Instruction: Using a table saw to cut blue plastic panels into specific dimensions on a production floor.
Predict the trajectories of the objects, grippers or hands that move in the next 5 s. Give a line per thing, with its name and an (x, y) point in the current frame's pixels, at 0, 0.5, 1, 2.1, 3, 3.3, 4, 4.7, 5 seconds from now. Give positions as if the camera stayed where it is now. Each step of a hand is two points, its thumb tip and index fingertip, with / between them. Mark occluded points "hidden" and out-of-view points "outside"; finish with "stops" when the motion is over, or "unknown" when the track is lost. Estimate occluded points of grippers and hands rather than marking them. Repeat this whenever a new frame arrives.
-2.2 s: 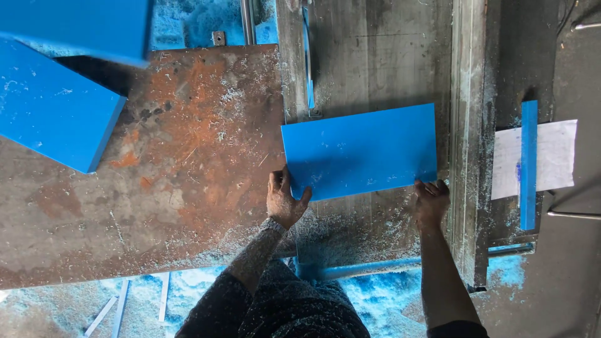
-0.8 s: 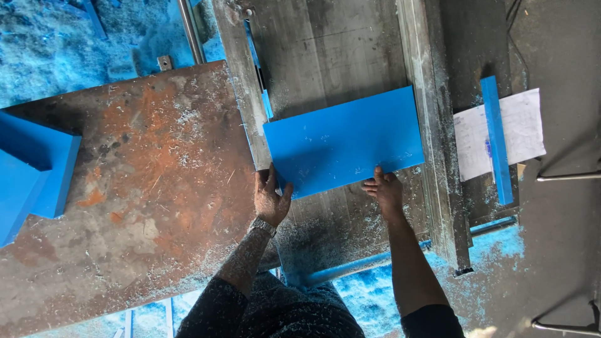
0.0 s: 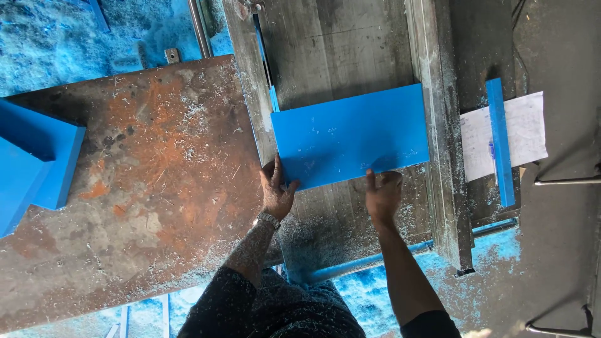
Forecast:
blue rectangular plastic panel: (350, 137) (343, 133) (357, 126) (353, 106) (345, 72) (342, 51) (336, 2) outside outside
left hand: (300, 184)/(279, 154) (302, 181)/(279, 151) (277, 194)/(259, 171) (244, 167)/(230, 146) (243, 162)/(229, 141) (241, 159)/(227, 139) (240, 154)/(227, 133) stops
right hand: (368, 171)/(384, 174) (339, 178)/(347, 128) (342, 177)/(351, 129) (342, 162)/(354, 113) (340, 137)/(350, 85) (337, 124)/(347, 70) (333, 92)/(344, 33) (325, 38)/outside (322, 1)/outside

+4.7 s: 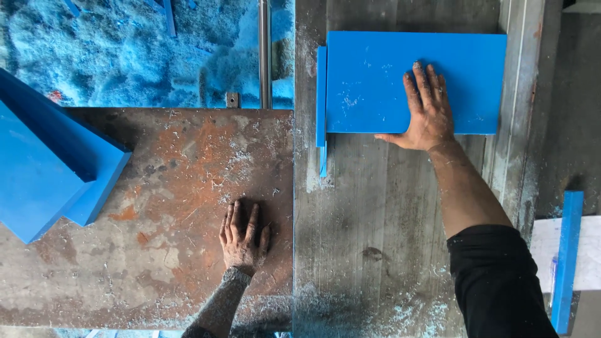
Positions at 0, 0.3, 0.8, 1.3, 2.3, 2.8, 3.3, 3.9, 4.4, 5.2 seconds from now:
blue rectangular plastic panel: (413, 83) (411, 33) outside outside outside outside outside (165, 55) (164, 129) (162, 145)
blue rectangular plastic panel: (33, 174) (33, 174) (33, 174) (33, 174) (33, 174) (33, 174) (33, 174) (3, 55) hidden hidden
blue rectangular plastic panel: (101, 169) (101, 169) (101, 169) (101, 169) (101, 169) (101, 169) (101, 169) (33, 73) hidden hidden
left hand: (267, 228)/(258, 207) (267, 233)/(255, 210) (272, 219)/(260, 194) (280, 198)/(269, 174) (153, 217)/(117, 197) (150, 214)/(115, 193) (64, 153)/(81, 149) (61, 93)/(74, 109) (84, 167)/(123, 172) (29, 194)/(65, 194)
right hand: (378, 134)/(404, 76) (382, 95)/(407, 34) (392, 222)/(411, 207) (355, 276)/(382, 262) (210, 273)/(219, 265) (169, 256)/(176, 251) (98, 197)/(106, 191) (75, 5)/(120, 17) (52, 111)/(85, 94) (53, 110)/(97, 101)

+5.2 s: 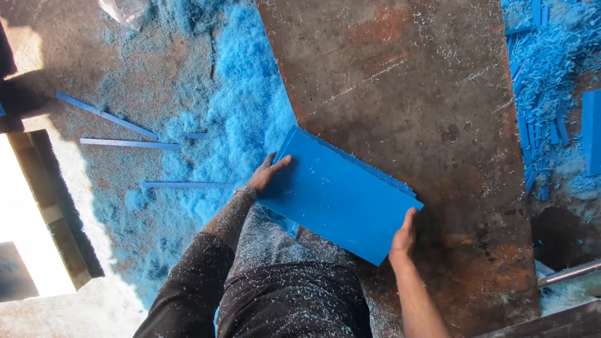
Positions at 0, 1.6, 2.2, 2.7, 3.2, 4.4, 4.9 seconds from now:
blue rectangular plastic panel: (338, 197) (24, 228) outside outside outside hidden hidden
left hand: (292, 158)/(279, 154) (15, 299)/(53, 287) outside outside outside unknown

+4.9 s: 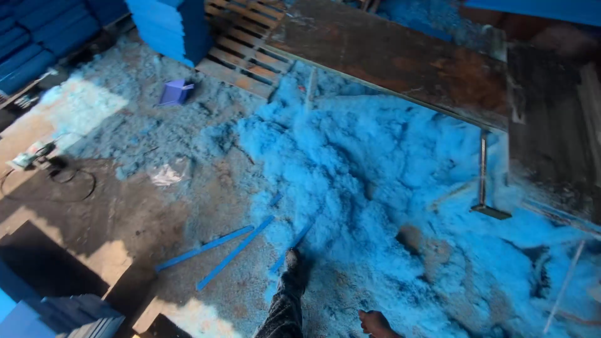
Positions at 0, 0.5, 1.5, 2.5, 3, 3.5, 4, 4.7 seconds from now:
long blue plastic panel: (540, 9) (540, 9) (540, 9) (336, 103) (340, 102) (342, 116) (327, 139) (310, 147)
rusty metal sliding table: (390, 58) (390, 58) (390, 58) (389, 76) (382, 94) (376, 110) (388, 120) (396, 123)
right hand: (359, 310)/(361, 322) (337, 297)/(334, 305) (368, 239)/(360, 243) (356, 182)/(359, 191) (344, 188)/(351, 194) (336, 204)/(340, 211) (351, 201)/(340, 209) (339, 201)/(321, 209)

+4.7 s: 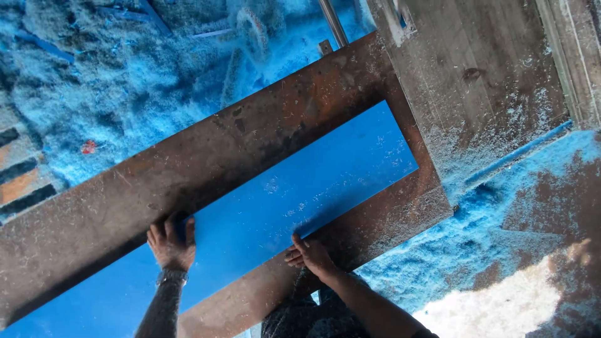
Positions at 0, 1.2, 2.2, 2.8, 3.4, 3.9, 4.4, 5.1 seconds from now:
long blue plastic panel: (202, 239) (272, 64) (305, 18) (274, 93) (311, 74) (316, 63) (318, 66) (372, 10)
left hand: (198, 222)/(177, 217) (269, 36)/(240, 32) (290, 61)/(263, 32) (254, 94)/(226, 88) (285, 66)/(257, 63) (288, 54)/(260, 48) (296, 54)/(267, 52) (323, 120)/(307, 74)
right hand: (295, 235)/(289, 253) (336, 113)/(330, 120) (471, 33)/(463, 61) (288, 151)/(279, 174) (315, 133)/(306, 153) (321, 123)/(317, 148) (322, 125)/(314, 149) (447, 74)/(458, 27)

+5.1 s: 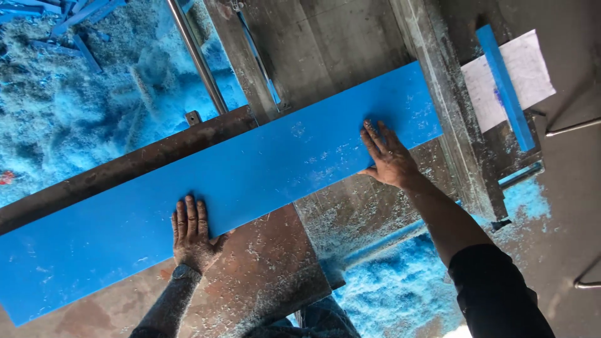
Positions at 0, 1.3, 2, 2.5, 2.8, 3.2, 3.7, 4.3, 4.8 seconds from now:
long blue plastic panel: (216, 186) (216, 171) (218, 166) (217, 163) (218, 160) (216, 158) (214, 155) (215, 138) (209, 133)
rusty metal sliding table: (131, 263) (134, 256) (150, 236) (142, 236) (133, 239) (129, 239) (134, 234) (150, 209) (133, 209)
left hand: (229, 230)/(202, 199) (221, 216)/(195, 179) (220, 212)/(195, 174) (219, 208)/(194, 170) (218, 207)/(192, 169) (216, 205)/(189, 168) (214, 203)/(187, 166) (210, 191)/(176, 154) (206, 186)/(170, 148)
right hand: (360, 170)/(361, 132) (360, 150)/(366, 108) (361, 153)/(367, 110) (361, 148)/(367, 105) (362, 144)/(367, 101) (359, 141)/(365, 98) (358, 136)/(364, 93) (351, 129)/(361, 82) (347, 119)/(355, 68)

